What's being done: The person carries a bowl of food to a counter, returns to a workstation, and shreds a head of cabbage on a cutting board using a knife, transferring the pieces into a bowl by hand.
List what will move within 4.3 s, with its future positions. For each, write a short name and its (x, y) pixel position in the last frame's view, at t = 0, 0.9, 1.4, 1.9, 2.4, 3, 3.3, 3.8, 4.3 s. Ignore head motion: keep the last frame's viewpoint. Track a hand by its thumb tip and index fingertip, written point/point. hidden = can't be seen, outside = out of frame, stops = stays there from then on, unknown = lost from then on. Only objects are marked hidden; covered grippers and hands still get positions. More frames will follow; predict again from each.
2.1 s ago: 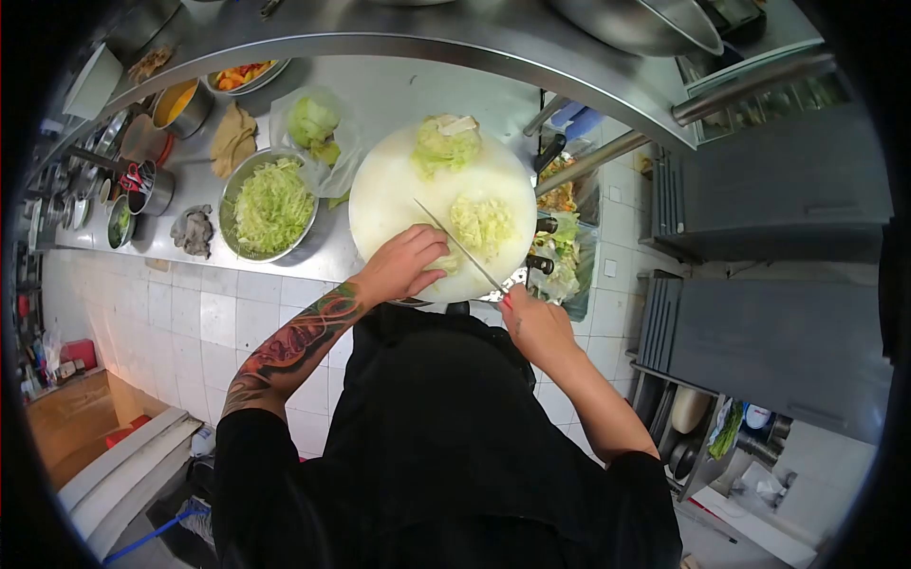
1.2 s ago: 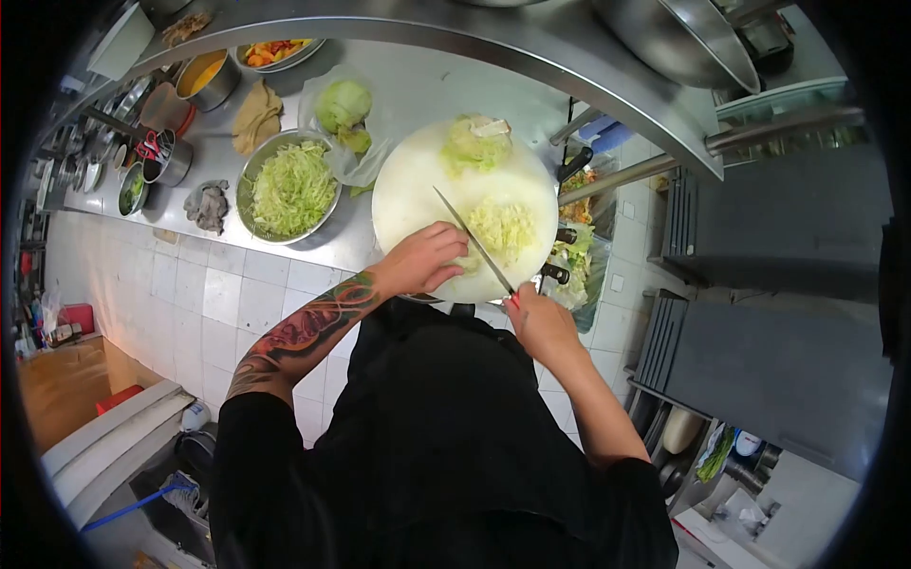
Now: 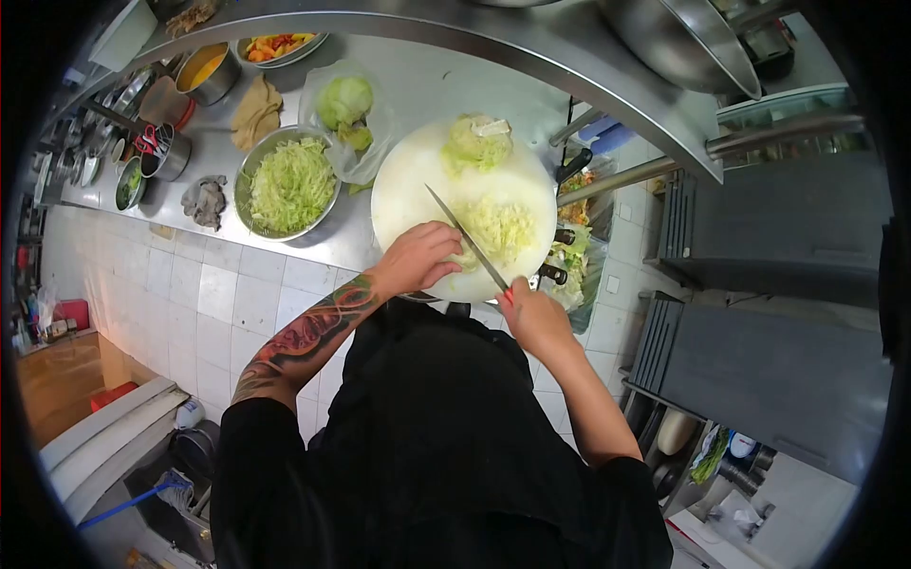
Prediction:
chef's knife with red handle: (474, 248) (468, 248) (463, 245) (469, 251) (465, 246) (466, 250) (458, 247) (453, 246) (462, 248)
left hand: (456, 265)/(458, 249) (455, 267)/(455, 250) (454, 267)/(455, 252) (450, 263)/(454, 255) (451, 262)/(450, 256) (447, 260)/(447, 257) (446, 260)/(444, 256) (442, 258)/(443, 256) (440, 253)/(446, 252)
right hand: (496, 289)/(511, 288) (489, 288)/(505, 288) (490, 288)/(506, 286) (492, 291)/(509, 289) (491, 286)/(508, 285) (494, 293)/(512, 290) (483, 291)/(500, 288) (477, 287)/(495, 285) (489, 291)/(507, 288)

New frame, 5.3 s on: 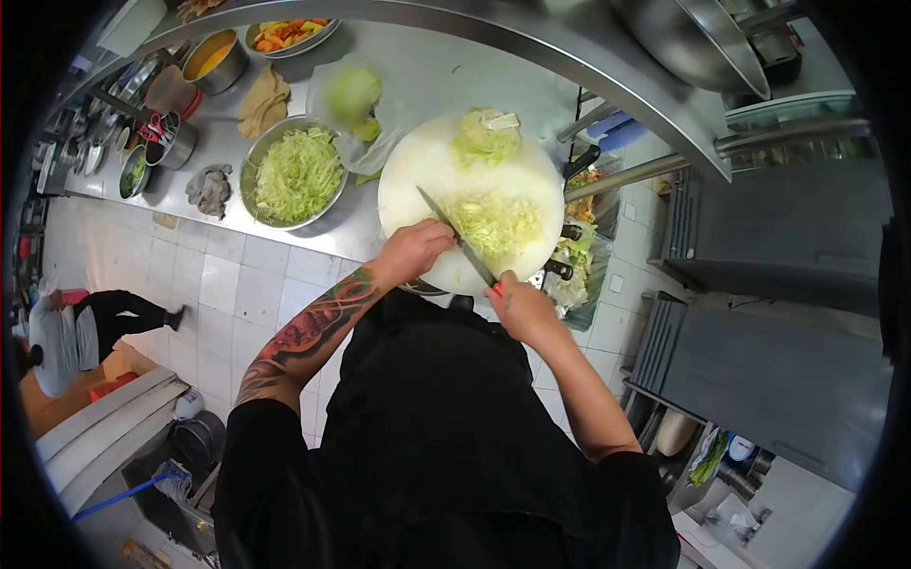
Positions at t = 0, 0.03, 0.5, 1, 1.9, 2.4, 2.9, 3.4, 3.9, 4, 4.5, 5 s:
chef's knife with red handle: (464, 246) (461, 244) (470, 240) (465, 242) (461, 245) (466, 237) (460, 237) (456, 240) (513, 239) (560, 239) (540, 259) (492, 279)
left hand: (442, 244)/(449, 243) (442, 245)/(449, 242) (443, 253)/(445, 232) (446, 244)/(446, 239) (444, 246)/(442, 243) (449, 251)/(448, 246) (432, 262)/(431, 256) (431, 273)/(430, 268) (452, 279)/(452, 270) (468, 266)/(461, 238) (500, 254)/(480, 188) (523, 248)/(525, 225)
right hand: (487, 285)/(506, 284) (486, 285)/(504, 284) (493, 280)/(510, 281) (491, 288)/(508, 286) (486, 287)/(503, 283) (488, 280)/(506, 277) (486, 283)/(503, 281) (486, 291)/(504, 287) (527, 288)/(534, 283) (558, 285)/(561, 278) (538, 308)/(539, 299) (473, 300)/(472, 304)

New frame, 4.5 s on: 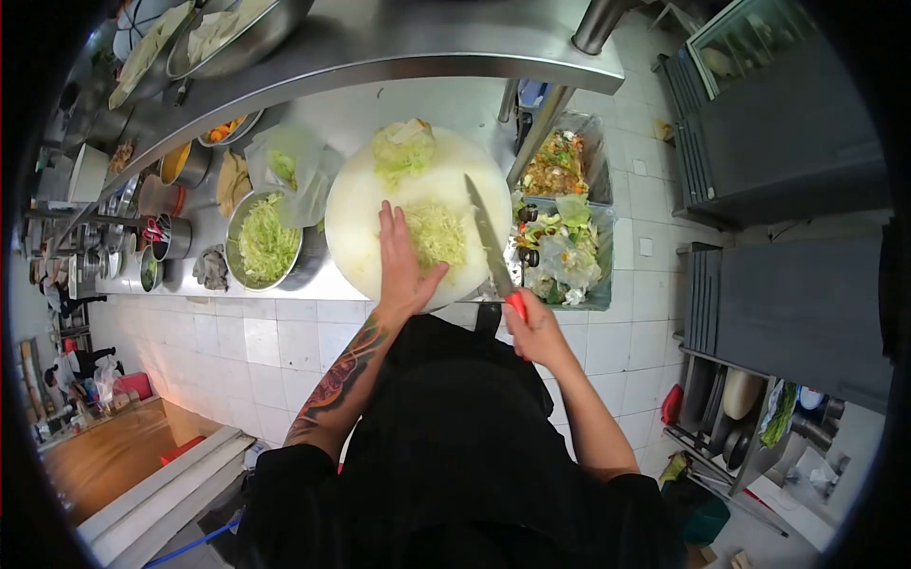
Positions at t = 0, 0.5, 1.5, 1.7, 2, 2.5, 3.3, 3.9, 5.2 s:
chef's knife with red handle: (492, 253) (444, 287) (494, 255) (462, 251) (481, 280) (382, 312) (489, 246) (475, 261) (453, 216)
bunch of shredded cabbage: (436, 236) (438, 238) (261, 237) (263, 240) (263, 240) (263, 240) hidden hidden hidden
pale green cabbage chunk: (403, 149) (403, 149) (403, 149) (403, 149) (403, 149) (403, 149) (412, 152) (423, 237) (433, 251)
left hand: (447, 260)/(398, 204) (465, 248)/(458, 224) (290, 245)/(270, 211) (388, 289)/(363, 230) (413, 262)/(369, 215) (378, 234)/(367, 199) (402, 149)/(406, 115) (415, 216)/(409, 205) (428, 251)/(415, 244)
right hand: (502, 304)/(505, 295) (429, 313)/(433, 316) (489, 298)/(499, 277) (486, 312)/(490, 285) (486, 330)/(490, 316) (372, 326)/(378, 325) (482, 283)/(484, 281) (502, 320)/(504, 297) (457, 248)/(465, 257)

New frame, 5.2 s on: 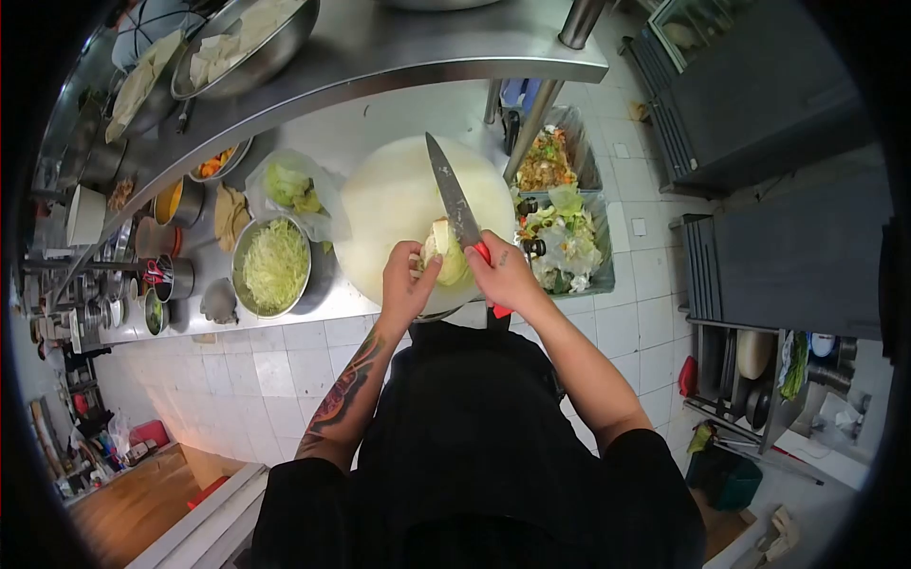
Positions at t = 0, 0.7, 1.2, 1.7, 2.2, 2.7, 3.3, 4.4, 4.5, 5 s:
chef's knife with red handle: (461, 216) (461, 243) (494, 253) (476, 286) (473, 285) (510, 266) (494, 279) (486, 283) (490, 275) (546, 273)
pale green cabbage chunk: (444, 253) (451, 239) (455, 239) (461, 239) (462, 240) (458, 240) (465, 238) (472, 248) (472, 248) (455, 231)
left hand: (439, 254)/(425, 250) (436, 236)/(425, 233) (437, 243)/(426, 234) (443, 256)/(428, 241) (445, 257)/(433, 248) (445, 256)/(429, 224) (443, 256)/(449, 219) (470, 212)/(482, 189) (481, 199)/(484, 160) (448, 231)/(424, 204)
right hand: (469, 246)/(478, 254) (471, 269)/(481, 279) (511, 309)/(523, 308) (513, 338)/(523, 335) (515, 341)/(523, 336) (527, 318)/(537, 318) (515, 312)/(526, 321) (498, 307)/(506, 315) (505, 304)/(513, 311) (559, 320)/(565, 328)

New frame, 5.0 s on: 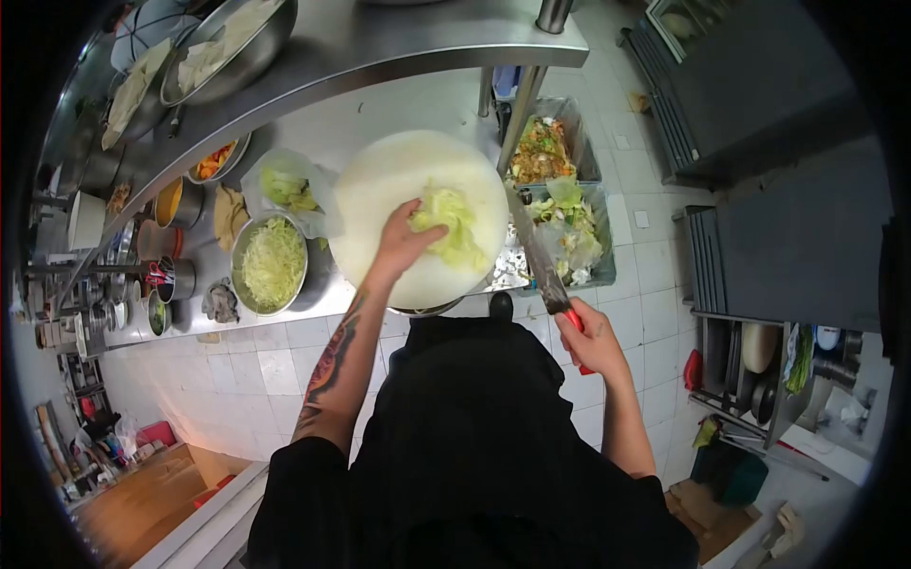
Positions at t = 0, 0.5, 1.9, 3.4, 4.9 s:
chef's knife with red handle: (541, 265) (462, 276) (490, 271) (493, 240) (473, 234)
pale green cabbage chunk: (450, 225) (397, 195) (410, 235) (411, 246) (420, 235)
left hand: (441, 225)/(418, 199) (388, 196)/(384, 182) (405, 204)/(404, 192) (440, 234)/(436, 187) (440, 261)/(412, 210)
right hand: (555, 313)/(561, 321) (497, 313)/(509, 313) (517, 312)/(522, 311) (508, 288)/(513, 278) (498, 289)/(500, 262)

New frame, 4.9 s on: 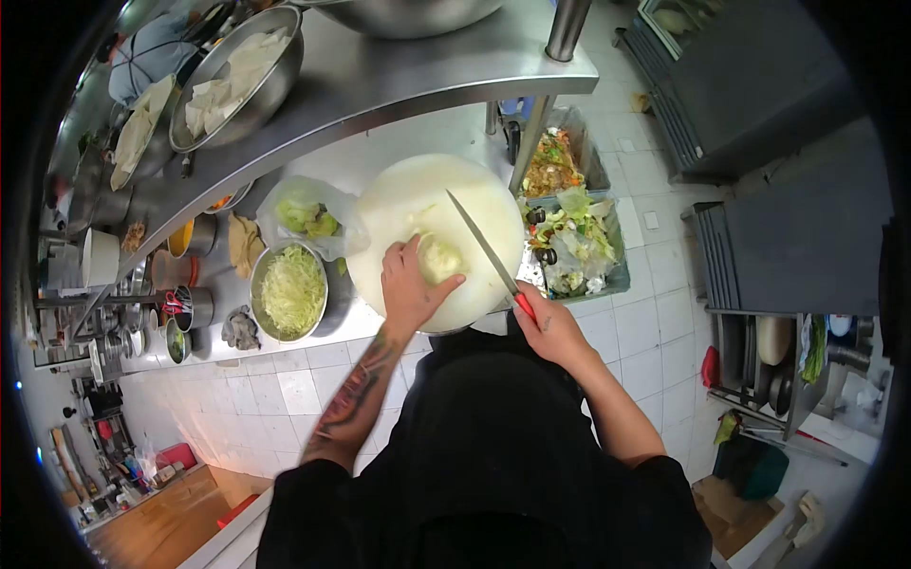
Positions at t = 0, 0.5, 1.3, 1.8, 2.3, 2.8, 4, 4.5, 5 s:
chef's knife with red handle: (491, 256) (489, 252) (476, 262) (472, 261) (463, 257) (463, 261) (465, 265) (465, 263) (480, 269)
left hand: (460, 284)/(429, 235) (460, 281)/(440, 243) (443, 274)/(454, 264) stops
right hand: (518, 308)/(518, 281) (524, 298)/(534, 289) (525, 298)/(540, 297) (512, 295)/(526, 291) (502, 292)/(518, 290) (503, 300)/(519, 295) (501, 303)/(516, 298) (497, 299)/(513, 293) (517, 306)/(534, 299)

